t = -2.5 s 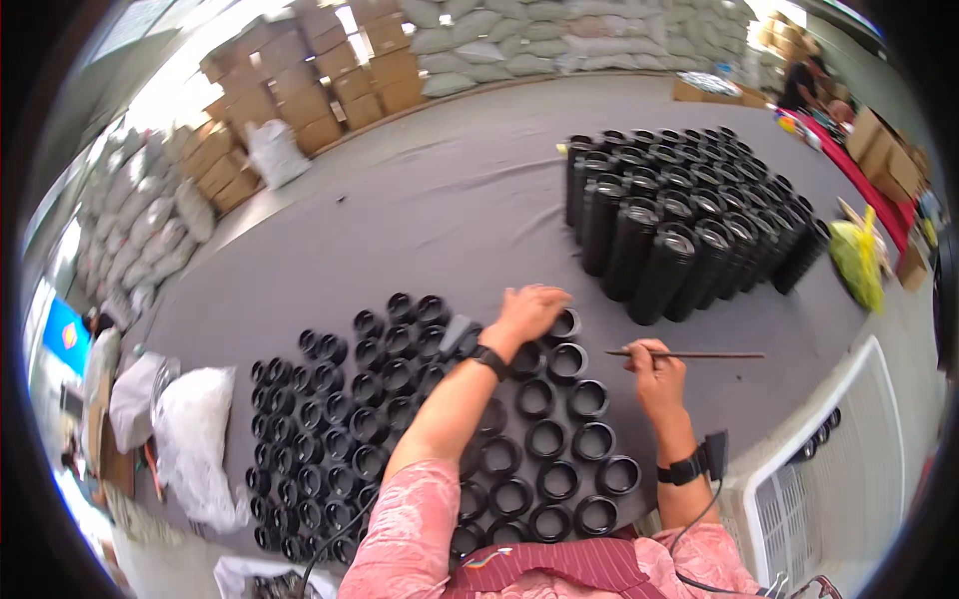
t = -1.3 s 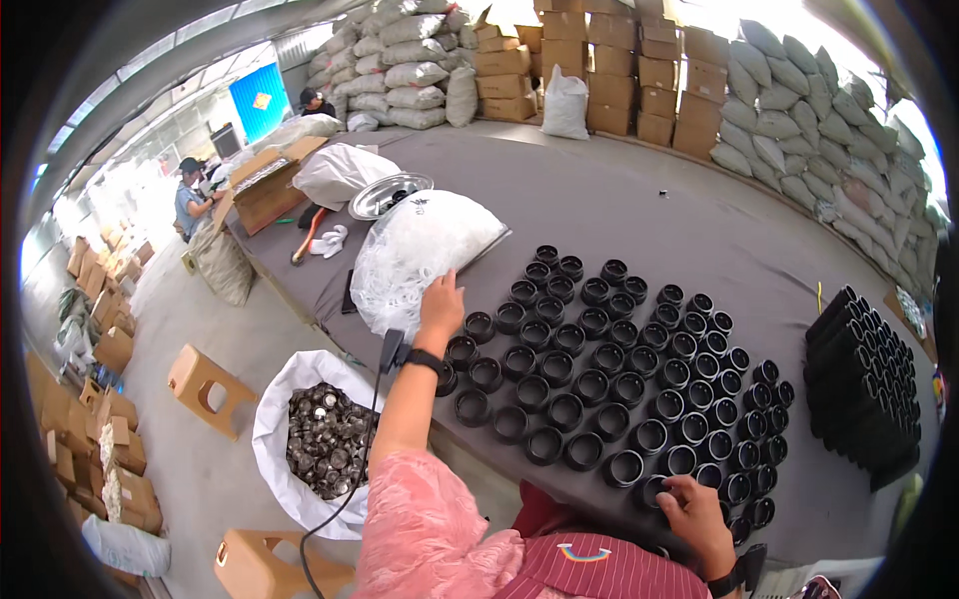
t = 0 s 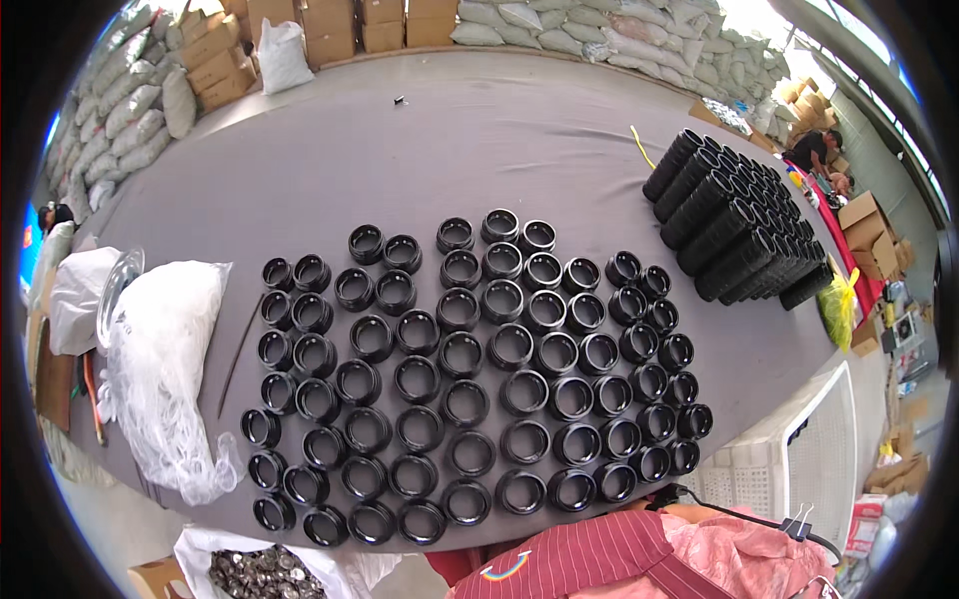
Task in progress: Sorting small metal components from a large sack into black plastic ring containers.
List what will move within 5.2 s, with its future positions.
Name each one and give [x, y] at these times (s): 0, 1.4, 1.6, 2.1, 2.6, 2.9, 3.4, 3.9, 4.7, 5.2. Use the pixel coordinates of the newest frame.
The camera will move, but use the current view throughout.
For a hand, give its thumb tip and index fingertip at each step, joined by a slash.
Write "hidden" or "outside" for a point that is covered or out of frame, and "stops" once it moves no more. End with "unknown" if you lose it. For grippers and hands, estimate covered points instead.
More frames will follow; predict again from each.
left hand: [380, 531]/[377, 530] [275, 549]/[254, 519] [266, 510]/[238, 473] [247, 490]/[222, 438] [294, 265]/[281, 238] [299, 259]/[302, 248] [379, 238]/[376, 219] [382, 248]/[383, 234] [339, 291]/[338, 252] [227, 540]/[208, 505]
right hand: [576, 522]/[558, 506] [530, 331]/[525, 311] [477, 265]/[473, 240] [358, 288]/[349, 256] [508, 208]/[521, 192] [496, 223]/[500, 219] [414, 251]/[412, 234] [435, 237]/[427, 222] [550, 218]/[552, 210] [347, 472]/[312, 435]

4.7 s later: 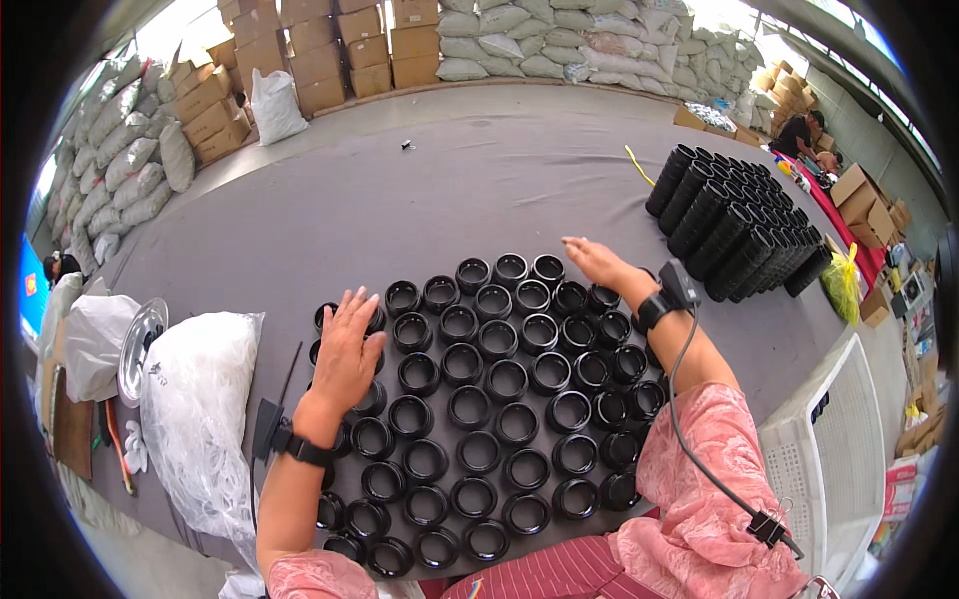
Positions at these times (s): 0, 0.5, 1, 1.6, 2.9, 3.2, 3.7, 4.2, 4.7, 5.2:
handful of small metal cups: hidden hidden hidden hidden [337, 598] outside outside [270, 594] [361, 363] [384, 325]
left hand: [381, 336]/[374, 299] [294, 587]/[269, 556] outside outside [332, 598]/outside outside outside [275, 589]/[239, 586] [372, 349]/[330, 330] [376, 310]/[364, 296]
right hand: [564, 246]/[563, 237] [416, 504]/[378, 475] outside/[367, 597] [346, 593]/[345, 573] [336, 584]/[343, 587] [329, 594]/[335, 597] outside [267, 564]/[263, 581] [370, 335]/[353, 347] [390, 293]/[391, 309]

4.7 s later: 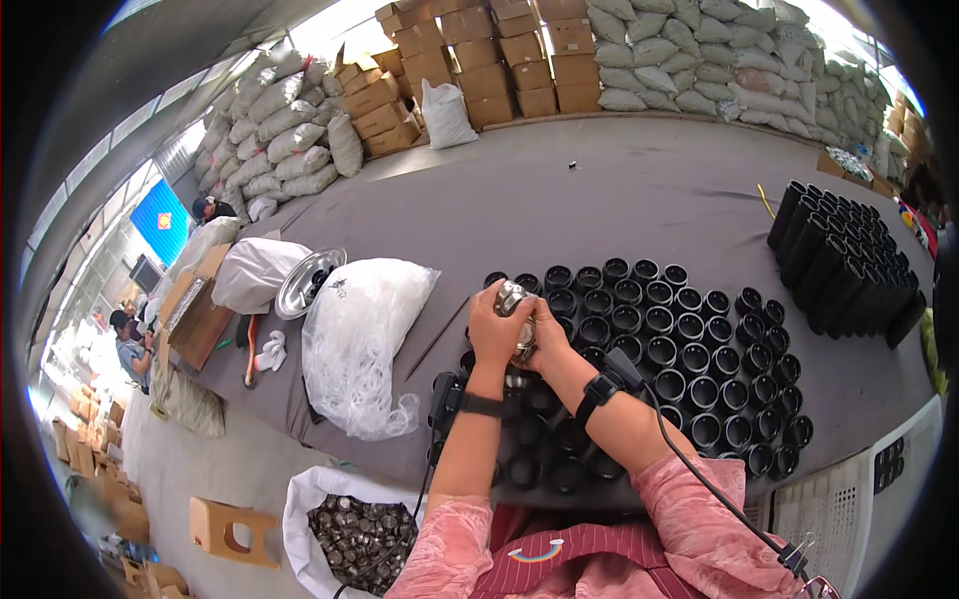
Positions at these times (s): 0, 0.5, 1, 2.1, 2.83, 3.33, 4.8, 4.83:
handful of small metal cups: [517, 314] [540, 297] [574, 292] hidden hidden hidden hidden hidden
left hand: [530, 302]/[501, 282] [536, 282]/[529, 271] [535, 272]/[533, 263] [458, 405]/[463, 381] [511, 462]/[506, 429] [514, 463]/[498, 432] [522, 481]/[503, 452] [522, 481]/[503, 453]
right hand: [529, 296]/[512, 305] [549, 274]/[547, 287] [644, 260]/[645, 271] [472, 409]/[479, 388] [542, 458]/[528, 434] [531, 406]/[533, 390] [561, 392]/[564, 374] [560, 388]/[564, 374]

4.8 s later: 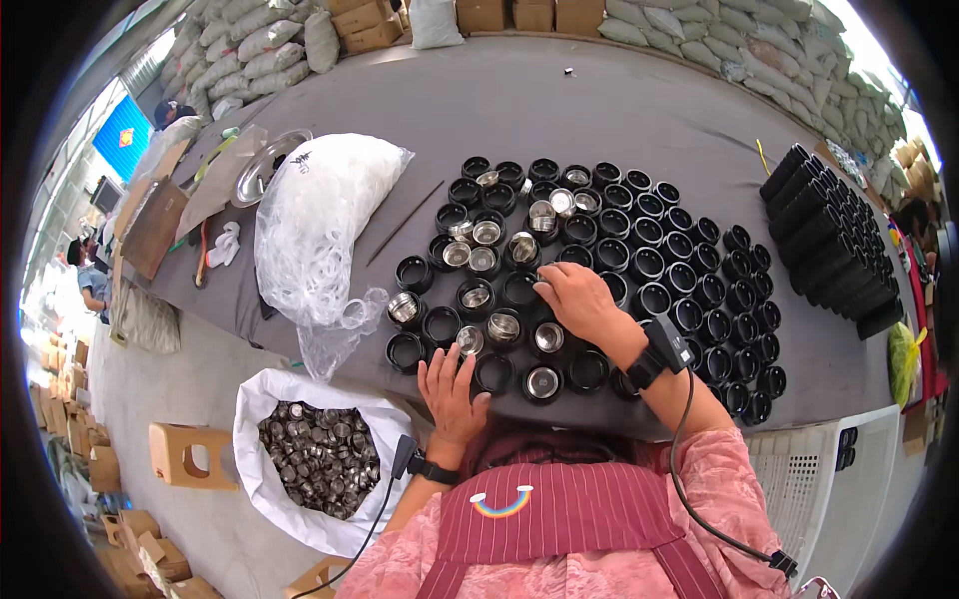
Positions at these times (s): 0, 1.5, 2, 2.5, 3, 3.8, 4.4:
small metal cup: hidden [505, 325] [491, 372] stops
small metal cup: hidden hidden hidden [535, 247] [524, 280] [520, 292] [520, 292]
left hand: [489, 390]/[470, 356] [438, 419]/[415, 388] [445, 419]/[425, 390] [457, 417]/[434, 392] [447, 422]/[427, 396] [454, 423]/[437, 397] [442, 413]/[425, 388]
right hand: [539, 287]/[543, 273] [518, 330]/[519, 327] [520, 320]/[517, 313] [552, 255]/[545, 250] [540, 293]/[535, 288] [571, 272]/[560, 272] [570, 266]/[555, 256]

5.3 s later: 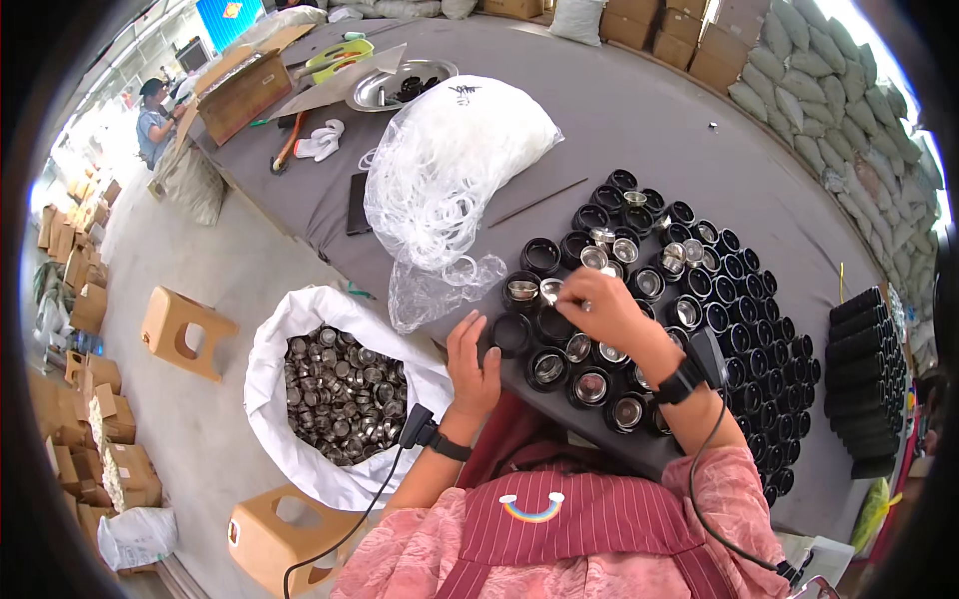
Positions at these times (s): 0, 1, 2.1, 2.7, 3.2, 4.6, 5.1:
small metal cup: [551, 291] [510, 334] stops
small metal cup: hidden hidden [604, 229] [578, 251] stops
left hand: [495, 347]/[481, 318] [509, 329]/[494, 296] [504, 328]/[487, 299] [505, 329]/[487, 300] [506, 330]/[487, 302] [498, 335]/[483, 307] [496, 332]/[479, 306]
right hand: [560, 308]/[560, 301] [562, 292]/[560, 281] [610, 232]/[611, 225] [601, 240]/[608, 241] [620, 213]/[623, 213] [654, 224]/[652, 220] [680, 251]/[679, 248]

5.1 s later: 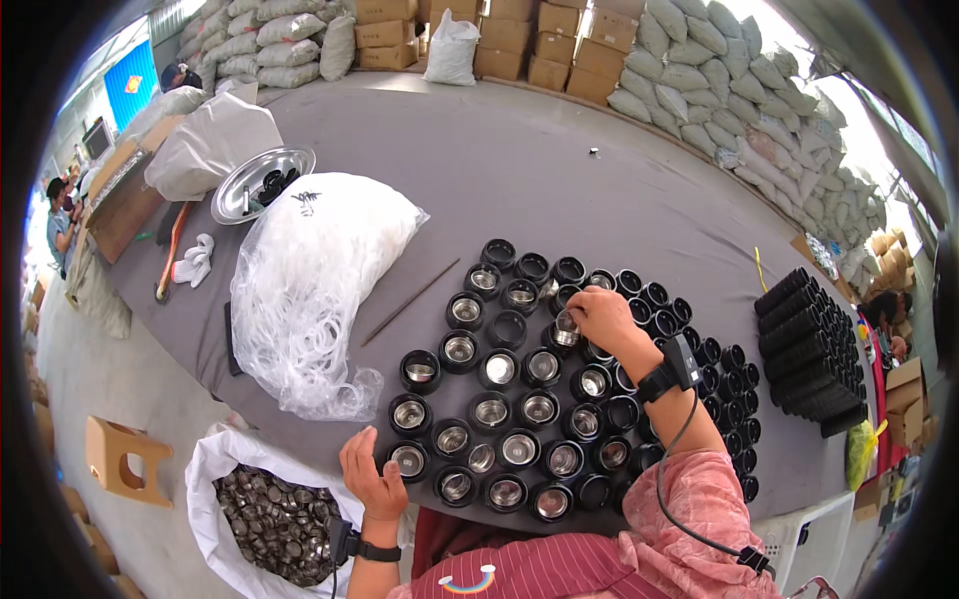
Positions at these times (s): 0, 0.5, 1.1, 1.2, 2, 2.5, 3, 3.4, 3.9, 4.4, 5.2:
small metal cup: hidden hidden hidden hidden hidden hidden hidden [567, 333] [564, 333] [537, 315] [505, 331]
right hand: [572, 311]/[571, 306] [555, 264]/[551, 260] [517, 258]/[512, 256] [511, 282]/[508, 280] [510, 355]/[505, 347] [474, 366]/[470, 359] [478, 352]/[465, 341] [480, 372]/[464, 354] [571, 342]/[569, 332] [547, 332]/[543, 325] [572, 349]/[571, 345]

